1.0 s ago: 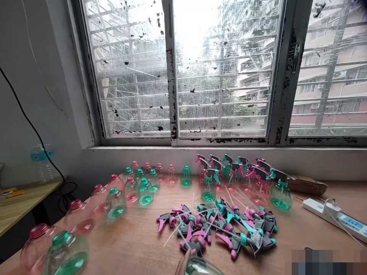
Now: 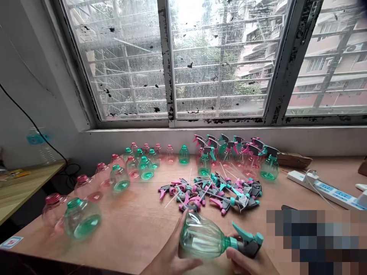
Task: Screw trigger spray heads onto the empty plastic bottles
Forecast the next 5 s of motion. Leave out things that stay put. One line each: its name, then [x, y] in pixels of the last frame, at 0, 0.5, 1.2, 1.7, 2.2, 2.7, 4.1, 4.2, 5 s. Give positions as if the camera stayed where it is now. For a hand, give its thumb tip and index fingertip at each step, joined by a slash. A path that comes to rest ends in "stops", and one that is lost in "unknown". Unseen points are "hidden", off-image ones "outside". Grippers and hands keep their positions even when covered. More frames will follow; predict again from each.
teal and grey trigger spray head: [247, 242] [249, 243] [247, 245] [247, 244] [251, 236] [253, 234] [250, 235] stops
left hand: [199, 264]/[187, 210] [201, 261]/[188, 209] [199, 266]/[186, 213] [197, 263]/[186, 214] [198, 267]/[186, 215] [198, 267]/[189, 214] [196, 255]/[186, 211] [199, 266]/[186, 211] [197, 257]/[188, 212]
right hand: [228, 248]/[226, 244] [230, 245]/[229, 243] [228, 245]/[227, 242] [228, 246]/[226, 243] [234, 237]/[237, 246] [237, 234]/[238, 238] [234, 238]/[232, 237] [234, 239]/[232, 238] [235, 236]/[233, 235]

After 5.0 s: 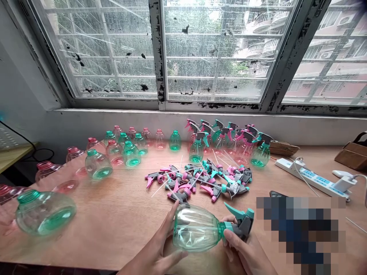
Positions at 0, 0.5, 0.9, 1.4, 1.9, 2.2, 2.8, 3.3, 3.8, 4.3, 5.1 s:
left hand: [184, 250]/[176, 203] [185, 257]/[177, 204] [185, 259]/[178, 205] [185, 261]/[178, 205] [183, 254]/[178, 206] [185, 254]/[175, 202] [186, 261]/[174, 201] [185, 254]/[174, 202] stops

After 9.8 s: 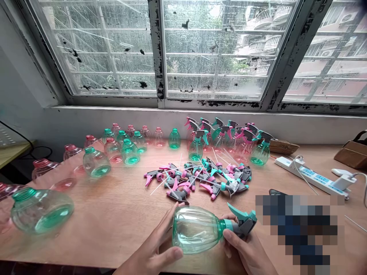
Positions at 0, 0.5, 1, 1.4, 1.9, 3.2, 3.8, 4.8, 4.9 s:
left hand: [178, 249]/[177, 204] [183, 262]/[174, 200] [181, 257]/[174, 202] [181, 248]/[176, 202] [182, 257]/[176, 204] [182, 256]/[176, 204] [184, 263]/[175, 202] [182, 254]/[177, 203] [181, 255]/[176, 203]

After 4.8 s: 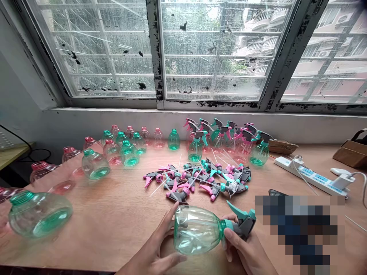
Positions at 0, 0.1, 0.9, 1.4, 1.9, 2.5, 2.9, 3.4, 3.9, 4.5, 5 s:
clear green plastic bottle: [198, 230] [196, 232] [196, 231] [196, 233] [193, 236] [195, 236] [236, 172] [214, 152] [210, 150] [208, 153] [208, 153]
teal and grey trigger spray head: [242, 223] [242, 225] [241, 225] [240, 225] [239, 231] [240, 224] [265, 148] [230, 136] [218, 131] [209, 134] [209, 134]
left hand: [182, 257]/[177, 205] [181, 257]/[176, 205] [182, 253]/[178, 205] [181, 259]/[178, 206] [181, 263]/[178, 208] [187, 270]/[181, 211] [188, 268]/[188, 216] [228, 209]/[227, 192] [216, 173]/[214, 166] [197, 161]/[196, 151] [134, 147]/[130, 136]
right hand: [225, 228]/[221, 224] [224, 231]/[220, 225] [225, 232]/[221, 227] [223, 232]/[220, 234] [219, 241]/[218, 235] [222, 231]/[214, 224] [247, 157]/[251, 163] [222, 140]/[222, 139] [215, 141]/[216, 139] [214, 149]/[215, 146] [237, 233]/[230, 212]

